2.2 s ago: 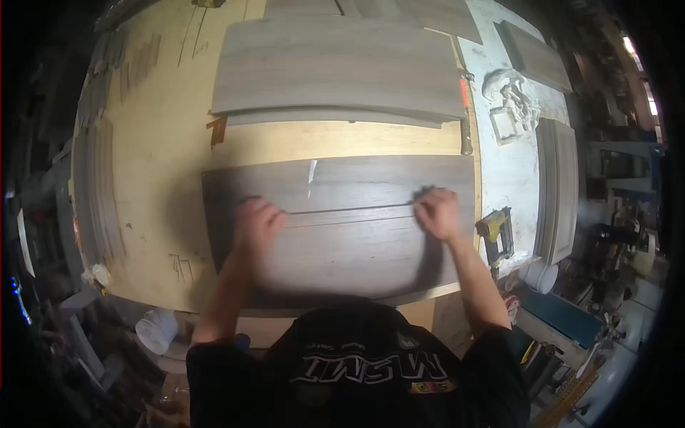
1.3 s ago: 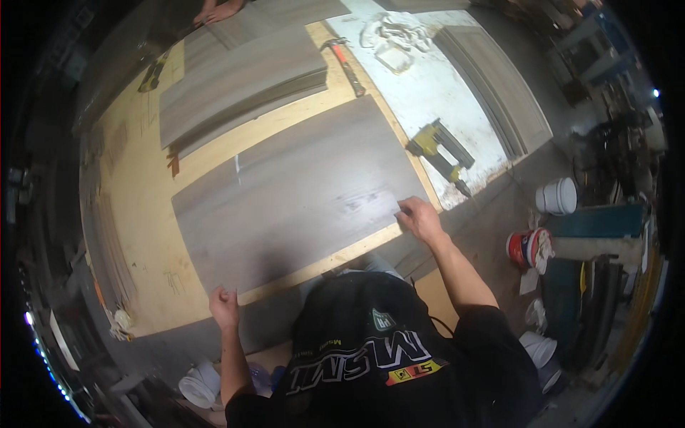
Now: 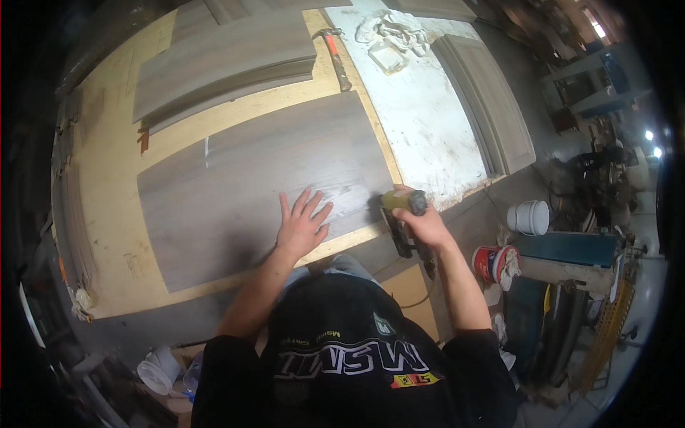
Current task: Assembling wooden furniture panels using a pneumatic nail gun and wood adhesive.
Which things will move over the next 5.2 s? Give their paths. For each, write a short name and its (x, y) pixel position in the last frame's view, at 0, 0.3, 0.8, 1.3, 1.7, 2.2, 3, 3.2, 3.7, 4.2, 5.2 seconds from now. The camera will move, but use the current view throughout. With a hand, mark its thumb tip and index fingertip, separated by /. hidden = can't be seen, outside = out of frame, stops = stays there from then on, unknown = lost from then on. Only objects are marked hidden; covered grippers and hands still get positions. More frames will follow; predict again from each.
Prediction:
grey framed wooden cabinet door panel: (276, 209) (276, 209) (276, 209) (276, 209) (276, 209) (276, 209) (225, 232) (221, 231) (221, 230) (218, 227) (224, 223)
yellow and black pneumatic nail gun: (404, 214) (395, 212) (393, 222) (389, 227) (389, 225) (381, 273) (161, 278) (163, 281) (158, 286) (153, 284) (195, 278)
right hand: (397, 215)/(396, 191) (388, 215)/(388, 193) (388, 222)/(388, 198) (388, 227)/(384, 200) (386, 223)/(387, 195) (383, 275)/(378, 239) (200, 276)/(190, 254) (200, 278)/(192, 257) (197, 282)/(187, 261) (193, 277)/(176, 257) (233, 278)/(227, 244)

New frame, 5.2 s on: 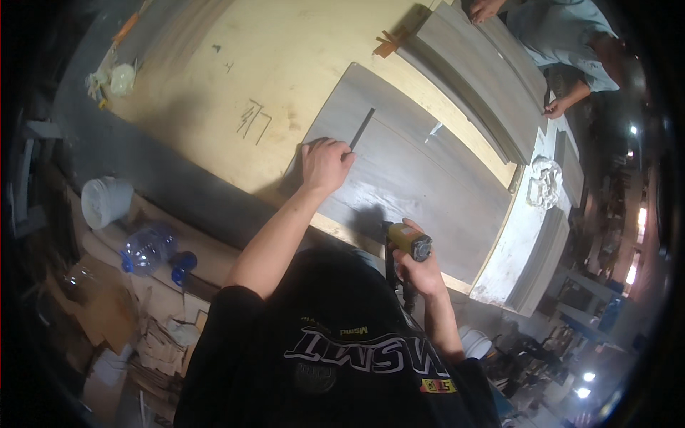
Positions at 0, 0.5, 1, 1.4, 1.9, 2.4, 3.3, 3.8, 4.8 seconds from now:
grey framed wooden cabinet door panel: (405, 198) (415, 194) (419, 188) (416, 188) (416, 190) (415, 190) (415, 205) (437, 214) (451, 218)
yellow and black pneumatic nail gun: (406, 247) (420, 211) (401, 137) (402, 136) (413, 137) (410, 137) (447, 259) (508, 246) (510, 240)
left hand: (352, 156)/(346, 157) (364, 138)/(360, 135) (368, 141)/(364, 133) (367, 144)/(365, 134) (369, 141)/(365, 134) (368, 141)/(364, 135) (365, 122)/(364, 114) (437, 167)/(435, 163) (443, 168)/(439, 166)
right hand: (395, 255)/(403, 222) (410, 212)/(419, 185) (393, 135)/(399, 117) (394, 134)/(398, 117) (405, 133)/(411, 117) (402, 134)/(408, 119) (444, 262)/(455, 242) (507, 244)/(512, 231) (510, 238)/(511, 224)

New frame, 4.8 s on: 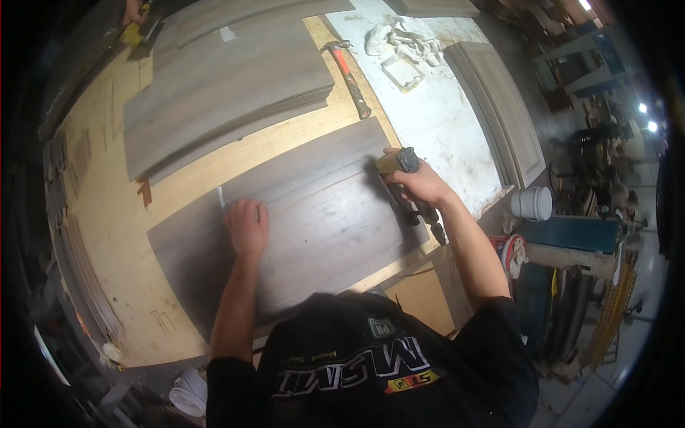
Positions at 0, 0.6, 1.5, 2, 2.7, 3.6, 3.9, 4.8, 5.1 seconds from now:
grey framed wooden cabinet door panel: (310, 238) (310, 239) (294, 248) (296, 267) (296, 270) (297, 268) (289, 255) stops
yellow and black pneumatic nail gun: (398, 175) (401, 176) (291, 210) (312, 236) (305, 246) (298, 244) (347, 264) (335, 300) (340, 302)
left hand: (263, 206)/(259, 208) (262, 206)/(258, 208) (252, 218)/(243, 213) (292, 250)/(269, 232) (284, 257)/(275, 233) (285, 256)/(276, 230) (275, 247)/(264, 219) unknown
right hand: (390, 179)/(384, 155) (394, 180)/(389, 154) (287, 223)/(279, 192) (303, 249)/(299, 213) (300, 267)/(293, 229) (297, 262)/(288, 229) (343, 285)/(335, 246) (334, 317)/(320, 284) (338, 317)/(324, 285)

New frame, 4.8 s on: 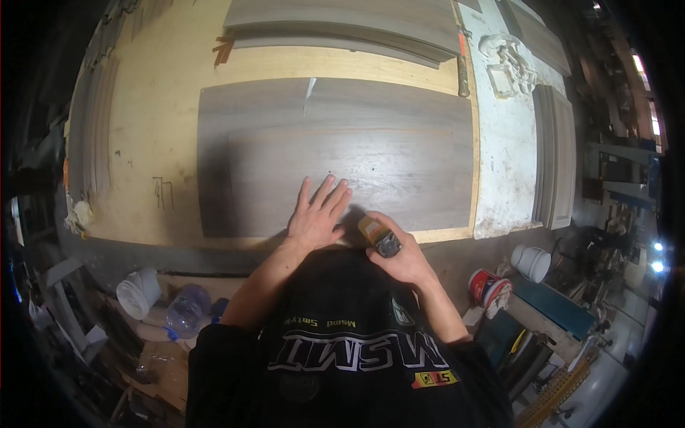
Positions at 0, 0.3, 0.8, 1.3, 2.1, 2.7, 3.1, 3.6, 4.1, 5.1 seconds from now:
yellow and black pneumatic nail gun: (378, 235) (384, 239) (378, 238) (420, 210) (380, 128) (428, 132) (491, 174) (491, 175) (489, 175) (478, 196)
right hand: (370, 253)/(372, 213) (375, 254)/(377, 215) (369, 255)/(372, 215) (408, 227)/(412, 189) (370, 138)/(363, 111) (416, 138)/(419, 105) (483, 170)/(497, 151) (446, 154)/(447, 146) (475, 179)/(481, 169) (477, 194)/(474, 170)

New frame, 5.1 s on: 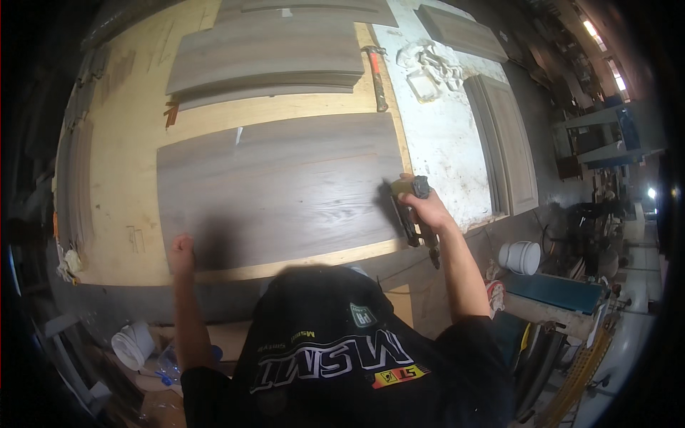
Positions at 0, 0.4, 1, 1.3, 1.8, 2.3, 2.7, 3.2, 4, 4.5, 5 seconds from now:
grey framed wooden cabinet door panel: (291, 209) (292, 214) (285, 214) (276, 211) (273, 213) (267, 207) (281, 206) (292, 211) (290, 176) (292, 224) (396, 212)
yellow and black pneumatic nail gun: (412, 201) (407, 202) (387, 199) (253, 218) (196, 226) (250, 239) (412, 227) (450, 186) (456, 191) stops
left hand: (189, 239)/(189, 239) (193, 236)/(191, 234) (194, 239)/(193, 240) (208, 238)/(200, 229) (210, 237)/(205, 235) (211, 237)/(205, 235) (207, 238)/(200, 237) (192, 242)/(183, 238) (144, 199)/(154, 192) (161, 243)/(173, 227) (269, 176)/(287, 171)
right hand: (406, 199)/(403, 178) (402, 199)/(399, 180) (382, 191)/(383, 165) (251, 228)/(246, 193) (194, 237)/(193, 213) (254, 255)/(244, 217) (405, 233)/(409, 197) (438, 187)/(451, 163) (422, 170)/(409, 161) (381, 218)/(366, 218) (469, 255)/(462, 243)

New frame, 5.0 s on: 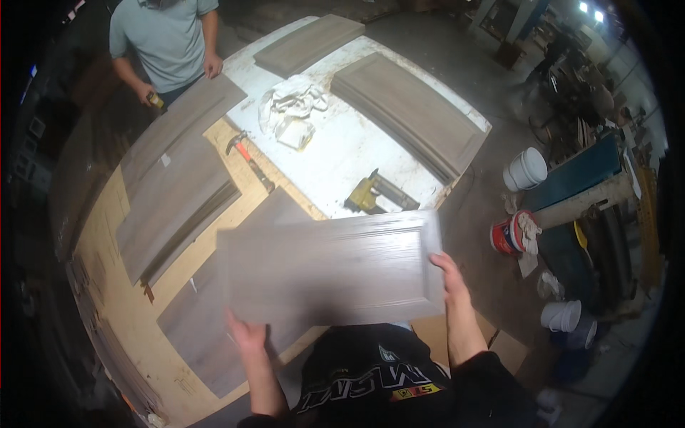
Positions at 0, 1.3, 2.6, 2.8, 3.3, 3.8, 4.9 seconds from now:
grey framed wooden cabinet door panel: (334, 270) (401, 108) stops
bunch of three long mitred wooden strips: (126, 369) (126, 369) (126, 369) (126, 369) (128, 371) (131, 357) (120, 312)
left hand: (227, 305)/(239, 291) (365, 225)/(369, 226) (282, 363)/(265, 356) (268, 395)/(259, 394) (153, 379)/(142, 378) (158, 368)/(145, 362) (131, 363)/(122, 359)
right hand: (430, 258)/(420, 248) (488, 152)/(505, 148) (301, 299)/(289, 278) (260, 312)/(247, 292) (199, 367)/(185, 353) (164, 369)/(154, 353) (165, 350)/(157, 337)

